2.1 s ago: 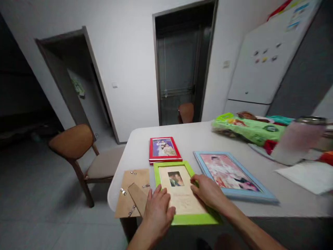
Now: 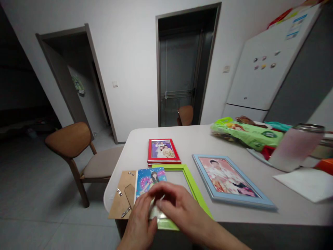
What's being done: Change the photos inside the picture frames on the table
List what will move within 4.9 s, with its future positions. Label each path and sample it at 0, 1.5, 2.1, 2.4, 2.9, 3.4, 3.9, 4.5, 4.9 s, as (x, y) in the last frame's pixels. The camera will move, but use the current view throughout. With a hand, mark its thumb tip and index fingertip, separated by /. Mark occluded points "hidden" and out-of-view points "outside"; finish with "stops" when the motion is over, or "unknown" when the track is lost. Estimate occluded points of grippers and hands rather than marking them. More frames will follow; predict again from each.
brown backing board of the green frame: (124, 194) (124, 194) (124, 194) (124, 194) (124, 194) (132, 191) (151, 191) (175, 193) (176, 194)

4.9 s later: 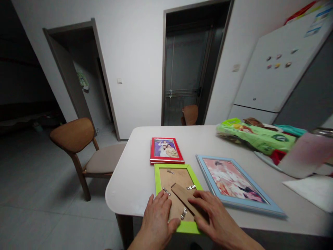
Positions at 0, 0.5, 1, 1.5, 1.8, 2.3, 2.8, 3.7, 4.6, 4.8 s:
green picture frame: (180, 197) (182, 195) (183, 194) (180, 194) (180, 195) (179, 196) (179, 198) (181, 201) (213, 186) (242, 179)
photo of woman in a dress with cream backing paper: hidden hidden hidden hidden hidden hidden hidden hidden (213, 185) (242, 178)
light blue picture frame: (234, 182) (234, 182) (234, 182) (234, 182) (234, 182) (234, 182) (234, 182) (234, 182) (234, 182) (227, 176)
left hand: (179, 223)/(175, 202) (185, 241)/(178, 207) (185, 239)/(177, 207) (183, 237)/(177, 207) (183, 238)/(176, 208) (185, 239)/(177, 208) (179, 241)/(174, 213) (188, 235)/(190, 212) (206, 198)/(187, 177) (227, 193)/(210, 177)
right hand: (199, 216)/(188, 201) (197, 192)/(191, 186) (197, 190)/(191, 188) (190, 225)/(180, 217) (187, 214)/(177, 207) (168, 199)/(165, 197) (170, 170)/(172, 173) (196, 183)/(191, 183) (235, 193)/(224, 181) (264, 180)/(254, 170)

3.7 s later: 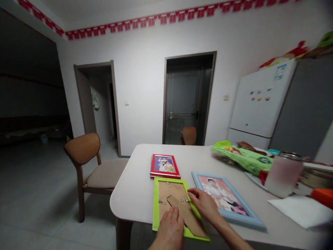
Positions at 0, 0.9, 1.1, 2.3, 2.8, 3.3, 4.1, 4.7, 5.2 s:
green picture frame: (176, 206) (198, 189) (223, 188) (208, 170) (211, 177) stops
photo of woman in a dress with cream backing paper: hidden (198, 188) (223, 187) (209, 170) (211, 176) stops
light blue picture frame: (224, 197) (224, 197) (219, 192) (196, 172) (211, 192) stops
red picture frame with purple family photo: (164, 165) (164, 165) (164, 165) (164, 165) (166, 164) (164, 173) (164, 206) (157, 203) (163, 204)
purple family photo with cream backing paper: (164, 165) (164, 165) (164, 165) (164, 165) (166, 164) (164, 172) hidden hidden hidden
left hand: (181, 236)/(184, 217) (190, 193)/(179, 181) (209, 196)/(199, 185) (202, 189)/(197, 173) (167, 177)/(166, 168) (159, 187)/(160, 179) (142, 192)/(144, 182) (142, 206)/(142, 190) (144, 206)/(143, 190)
right hand: (189, 191)/(186, 192) (215, 196)/(210, 189) (242, 190)/(236, 184) unknown

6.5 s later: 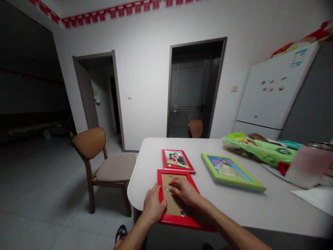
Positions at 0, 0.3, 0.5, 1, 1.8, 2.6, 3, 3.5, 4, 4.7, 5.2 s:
red picture frame with purple family photo: (182, 198) (182, 198) (182, 199) (186, 205) (186, 199) (191, 192) (194, 199) (194, 201) (197, 203) stops
brown backing board of the red frame: (180, 196) (180, 196) (181, 197) (178, 192) (147, 194) (145, 196) stops
purple family photo with cream backing paper: hidden hidden hidden hidden (184, 196) (179, 173) (165, 192) (167, 193) (167, 189) (194, 190) (192, 194)
left hand: (164, 200)/(160, 185) (163, 200)/(160, 185) (164, 200)/(160, 185) (166, 191)/(165, 185) (136, 192)/(133, 188) (184, 193)/(186, 177) (149, 201)/(151, 191) (154, 203)/(153, 194) (171, 213)/(169, 189) (175, 193)/(173, 179) (185, 217)/(181, 196)
right hand: (173, 190)/(170, 188) (185, 214)/(179, 210) (182, 202)/(178, 193) (181, 190)/(176, 181) (199, 192)/(197, 185) (197, 181)/(200, 170) (205, 188)/(205, 182) (202, 188)/(200, 181) (176, 186)/(171, 182) (202, 183)/(193, 174) (199, 184)/(192, 179)

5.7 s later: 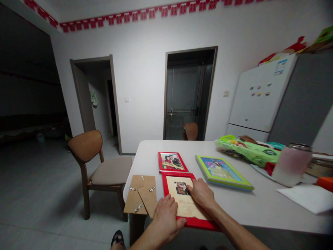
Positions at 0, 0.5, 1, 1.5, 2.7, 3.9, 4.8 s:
red picture frame with purple family photo: (188, 199) (187, 200) (188, 198) (186, 199) (184, 199) (180, 199) (181, 204)
brown backing board of the red frame: (142, 194) (138, 193) (150, 189) (187, 198) (184, 197) (174, 195) (175, 198)
left hand: (186, 220)/(180, 205) (167, 220)/(160, 193) (149, 211)/(147, 193) (187, 218)/(182, 204) (187, 229)/(178, 207) (180, 230)/(172, 210) (181, 237)/(173, 206)
right hand: (189, 184)/(192, 184) (167, 189)/(165, 186) (158, 202)/(154, 187) (198, 208)/(191, 197) (195, 197)/(191, 195) (168, 195)/(166, 197) (173, 176)/(174, 179)

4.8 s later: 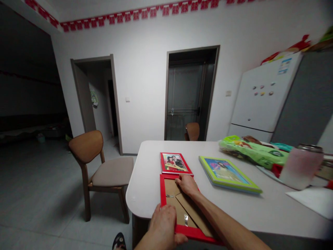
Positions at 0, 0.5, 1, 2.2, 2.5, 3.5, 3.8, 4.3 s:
red picture frame with purple family photo: (187, 208) (186, 184) (220, 164) (229, 170) stops
brown backing board of the red frame: (185, 205) (186, 183) hidden hidden hidden hidden hidden hidden
purple family photo with cream backing paper: hidden hidden (220, 162) (228, 169) stops
red picture frame with couple photo: (175, 163) (175, 163) (175, 163) (179, 174) (180, 189) (169, 180) (174, 185) (176, 187)
left hand: (189, 244)/(179, 210) (191, 209)/(188, 187) (205, 167)/(202, 161) (193, 202)/(183, 181) (202, 238)/(187, 200) (161, 190)/(152, 179) (163, 203)/(157, 189) (166, 209)/(161, 191)
right hand: (177, 178)/(178, 181) (203, 186)/(198, 186) (232, 166)/(228, 165) (194, 181)/(189, 176) (201, 194)/(193, 185) (177, 205)/(171, 191) (182, 210)/(175, 196) (182, 206)/(175, 195)

